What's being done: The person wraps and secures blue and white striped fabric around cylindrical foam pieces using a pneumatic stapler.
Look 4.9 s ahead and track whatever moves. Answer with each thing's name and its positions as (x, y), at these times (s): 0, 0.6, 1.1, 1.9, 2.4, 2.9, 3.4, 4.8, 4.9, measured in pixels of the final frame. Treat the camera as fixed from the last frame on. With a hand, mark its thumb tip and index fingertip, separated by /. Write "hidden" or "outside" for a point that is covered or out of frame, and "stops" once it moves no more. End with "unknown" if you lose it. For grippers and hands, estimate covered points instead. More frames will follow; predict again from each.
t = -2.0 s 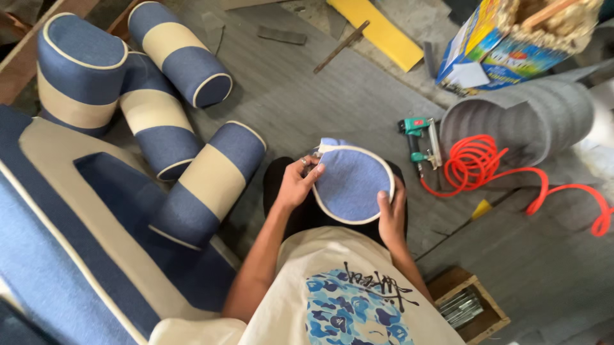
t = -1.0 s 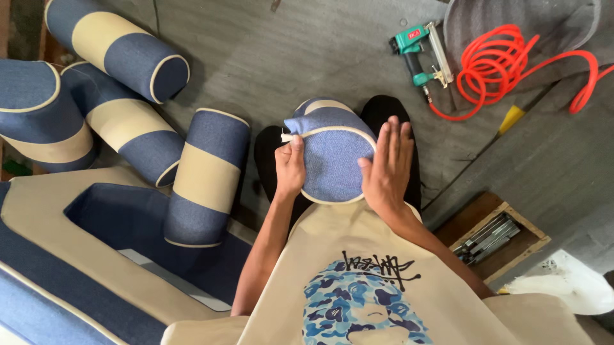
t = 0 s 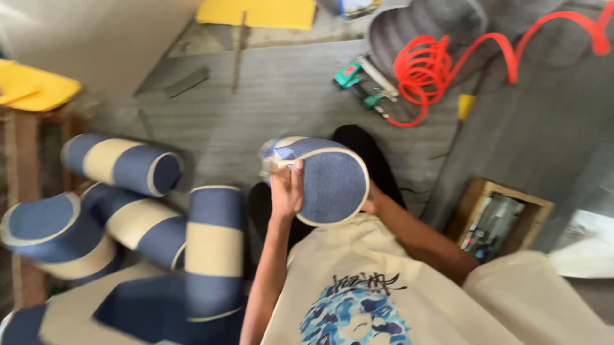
blue and cream striped bolster: (321, 177) (318, 146) (308, 147) (305, 170) (304, 175) (316, 174) (327, 166) (311, 160) (306, 157)
green pneumatic stapler with red hose: (365, 83) (365, 83) (377, 71) (372, 171) (354, 187) (396, 167) (426, 141) (410, 166) (410, 166)
left hand: (298, 161)/(299, 178) (351, 161)/(331, 175) (351, 159)/(333, 167) (346, 151)/(325, 137) (323, 147)/(320, 143) (298, 151)/(317, 146) (331, 155)/(330, 149) (330, 139)/(328, 125) (328, 138)/(325, 127)
right hand: (345, 171)/(335, 169) (382, 72)/(387, 46) (384, 85)/(393, 59) (363, 164)/(392, 169) (347, 178)/(370, 185) (411, 167)/(429, 171) (409, 135)/(415, 117) (342, 137)/(345, 132) (340, 132)/(344, 129)

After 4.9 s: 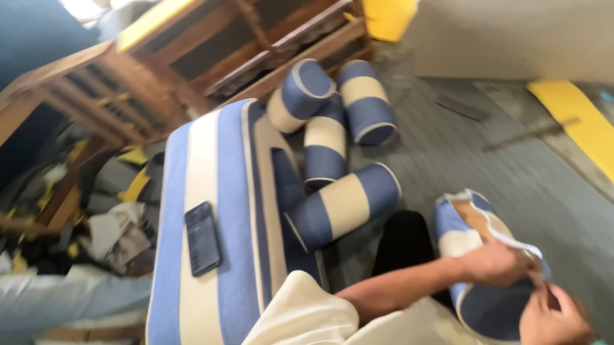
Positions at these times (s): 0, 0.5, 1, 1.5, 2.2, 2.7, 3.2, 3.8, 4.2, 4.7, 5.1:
blue and cream striped bolster: (487, 261) (473, 249) (470, 249) (473, 248) (465, 258) (495, 264) (496, 273) (492, 272) (493, 269) (500, 268) (501, 270)
left hand: (525, 275)/(534, 269) (520, 276)/(519, 271) (515, 283)/(514, 280) (511, 284)/(514, 283) (506, 291)/(524, 290) (506, 282)/(511, 280) (516, 287)/(517, 286) (508, 285)/(516, 284) (524, 289)/(516, 283) (516, 284)/(509, 281) (512, 287)/(507, 283)
right hand: (542, 286)/(545, 289) (527, 266)/(531, 276) (524, 264)/(526, 271) (517, 260)/(519, 269) (495, 252)/(499, 242) (533, 299)/(540, 289) (531, 296)/(538, 292) (528, 297)/(539, 293) (529, 297)/(540, 293) (529, 295)/(540, 289) (528, 295)/(538, 286)

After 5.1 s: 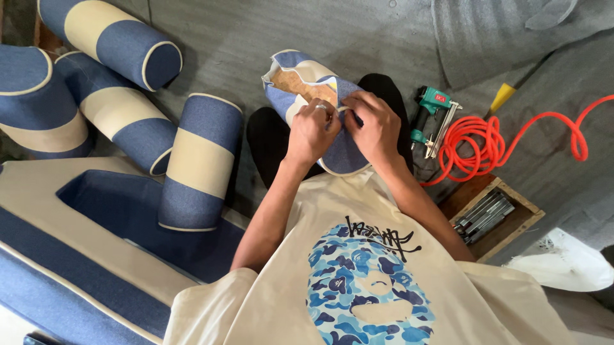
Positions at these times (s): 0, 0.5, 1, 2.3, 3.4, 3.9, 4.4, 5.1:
blue and cream striped bolster: (317, 110) (320, 111) (320, 113) (325, 116) stops
left hand: (335, 113)/(330, 114) (339, 109)/(337, 111) (341, 115)/(338, 113) (343, 122)/(338, 121) (315, 113)/(319, 118) (322, 104)/(324, 121) (310, 99)/(310, 121) (329, 121)/(326, 133)
right hand: (347, 111)/(346, 99) (347, 113)/(353, 105) (350, 112)/(354, 108) (355, 116)/(348, 103) (333, 147)/(337, 131) (341, 155)/(334, 135) (384, 119)/(379, 109) (375, 123)/(373, 105)

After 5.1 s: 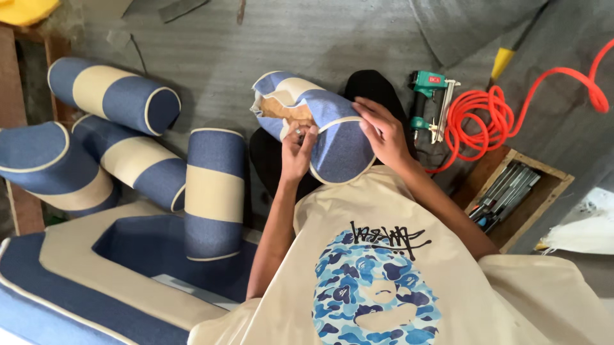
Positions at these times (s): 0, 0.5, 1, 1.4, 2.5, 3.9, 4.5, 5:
blue and cream striped bolster: (314, 125) (298, 128) (295, 134) (301, 137) (284, 148) (287, 115) (278, 127) (283, 128)
green pneumatic stapler with red hose: (430, 105) (410, 94) (440, 91) (361, 95) (420, 129) (401, 219) stops
left hand: (314, 128)/(314, 141) (308, 138)/(307, 147) (318, 142)/(312, 151) (324, 135)/(318, 141) (292, 138)/(307, 144) (236, 78)/(239, 72) (276, 151)/(249, 125) (324, 121)/(322, 96)
right hand: (358, 121)/(353, 105) (402, 93)/(428, 70) (420, 85)/(438, 83) (379, 95)/(387, 85) (412, 119)/(420, 110) (324, 157)/(340, 119) (332, 109)/(320, 96) (334, 122)/(335, 130)

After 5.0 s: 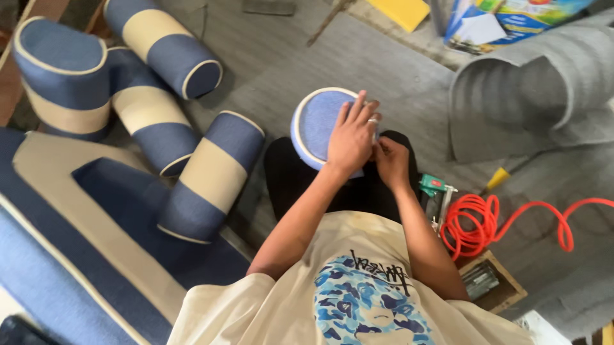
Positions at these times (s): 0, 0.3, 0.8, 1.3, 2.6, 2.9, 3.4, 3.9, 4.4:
blue and cream striped bolster: (331, 131) (330, 131) (338, 130) (343, 125) (327, 131) (316, 131) (329, 122) (341, 132) (365, 174)
green pneumatic stapler with red hose: (435, 199) (435, 199) (435, 199) (435, 199) (414, 203) (449, 187) (401, 161) (409, 172) (421, 206)
left hand: (370, 136)/(376, 115) (369, 133)/(377, 117) (370, 120)/(367, 90) (382, 131)/(379, 93) (369, 129)/(370, 95) (346, 133)/(352, 95) (355, 134)/(365, 88) (351, 134)/(351, 93) (356, 152)/(358, 132)
right hand: (373, 143)/(371, 151) (376, 149)/(376, 154) (367, 150)/(366, 158) (370, 149)/(367, 137) (399, 191)/(416, 180) (439, 180)/(442, 186) (392, 155)/(383, 152) (401, 168)/(403, 170) (419, 169)/(425, 155)

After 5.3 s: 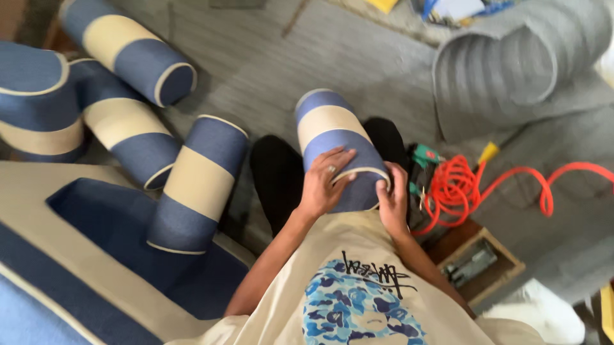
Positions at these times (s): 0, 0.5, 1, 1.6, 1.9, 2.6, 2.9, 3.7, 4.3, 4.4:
blue and cream striped bolster: (338, 149) (336, 157) (318, 166) (324, 182) (325, 192) (336, 205) (323, 188) (332, 192) (346, 196) (349, 195)
left hand: (349, 175)/(349, 153) (343, 184)/(342, 175) (333, 200)/(321, 169) (331, 179)/(301, 149) (327, 177)/(295, 147) (292, 146)/(297, 146) (277, 158)/(301, 160) (280, 179)/(306, 171) (342, 178)/(334, 166) (337, 176)/(329, 170)
right hand: (377, 180)/(384, 163) (361, 177)/(356, 169) (334, 198)/(334, 171) (329, 183)/(343, 151) (327, 180)/(345, 145) (356, 143)/(353, 144) (346, 136)/(340, 132) (385, 186)/(368, 167) (369, 188)/(379, 165) (372, 186)/(381, 164)

